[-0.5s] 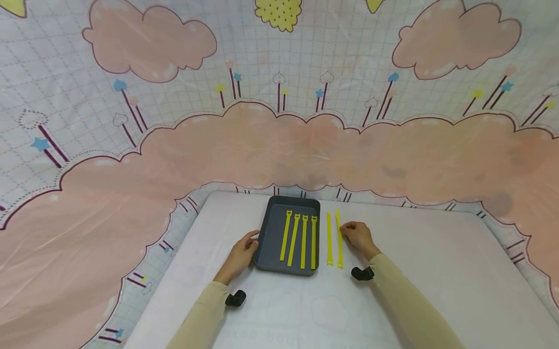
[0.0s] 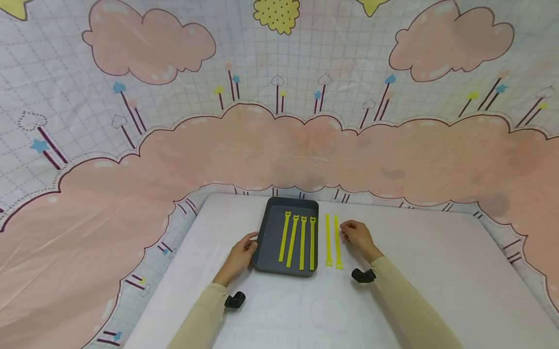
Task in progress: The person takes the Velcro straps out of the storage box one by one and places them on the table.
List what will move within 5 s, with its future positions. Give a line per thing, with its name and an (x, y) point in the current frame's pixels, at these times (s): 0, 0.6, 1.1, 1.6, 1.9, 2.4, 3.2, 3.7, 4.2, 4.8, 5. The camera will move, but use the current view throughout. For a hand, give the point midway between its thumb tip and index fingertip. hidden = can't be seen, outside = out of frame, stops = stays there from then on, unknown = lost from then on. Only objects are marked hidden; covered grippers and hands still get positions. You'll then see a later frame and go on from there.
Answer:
right hand: (335, 226) (337, 220) (335, 221) (327, 219) (319, 221) (308, 225) (294, 231) (285, 233) (280, 233) stops

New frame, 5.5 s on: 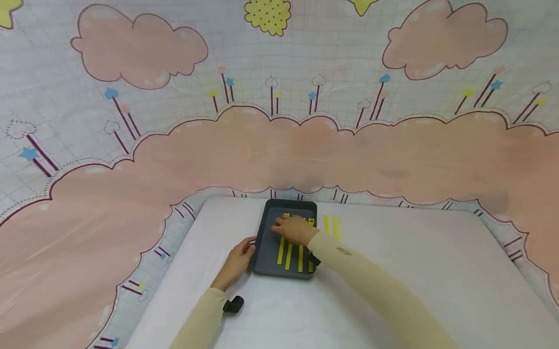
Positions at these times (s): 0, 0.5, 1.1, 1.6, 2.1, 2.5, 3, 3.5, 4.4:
yellow Velcro strap: (283, 238) (282, 240) (279, 239) (279, 239) (279, 237) (277, 237) (273, 236) (277, 230) (285, 224)

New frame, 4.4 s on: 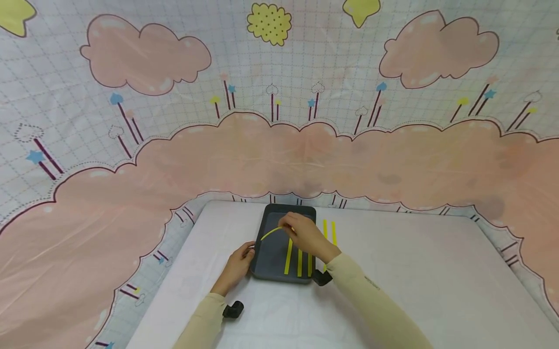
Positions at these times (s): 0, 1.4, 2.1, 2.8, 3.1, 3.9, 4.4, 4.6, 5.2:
yellow Velcro strap: (285, 228) (309, 229) (326, 232) (343, 240) (347, 243) (349, 244) (347, 245) stops
right hand: (275, 229) (303, 222) (321, 225) (338, 234) (341, 236) stops

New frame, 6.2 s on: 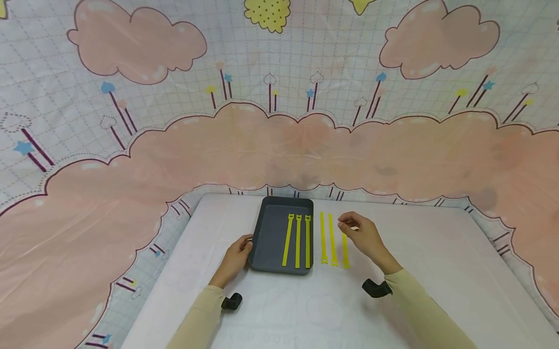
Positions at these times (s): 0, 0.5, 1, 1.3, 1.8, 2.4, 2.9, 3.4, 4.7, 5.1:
right hand: (333, 222) (325, 216) (309, 219) (300, 225) (289, 230) (283, 237) (281, 238) (278, 238) stops

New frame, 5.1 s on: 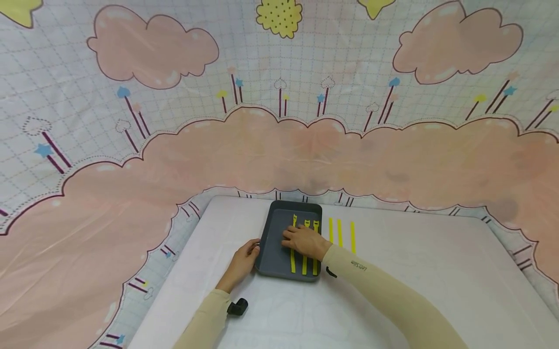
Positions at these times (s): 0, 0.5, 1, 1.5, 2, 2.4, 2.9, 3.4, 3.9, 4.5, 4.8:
yellow Velcro strap: (293, 243) (290, 241) (288, 241) (294, 233) (300, 230) (305, 229) (312, 230) (327, 233) (340, 236) (354, 242) (358, 243)
right hand: (283, 244) (282, 242) (282, 240) (287, 234) (291, 231) (297, 231) (305, 232) (319, 228) (332, 231) (347, 235) (352, 236)

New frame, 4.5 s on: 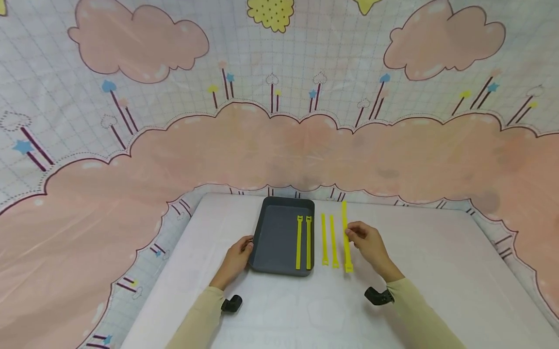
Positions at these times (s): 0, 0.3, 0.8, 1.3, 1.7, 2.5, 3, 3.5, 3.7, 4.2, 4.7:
yellow Velcro strap: (346, 237) (350, 237) (357, 240) (360, 240) (358, 241) stops
right hand: (339, 230) (344, 231) (352, 233) (354, 234) (352, 236) (351, 238) (351, 238) (352, 237) (352, 237) (352, 231) (347, 229)

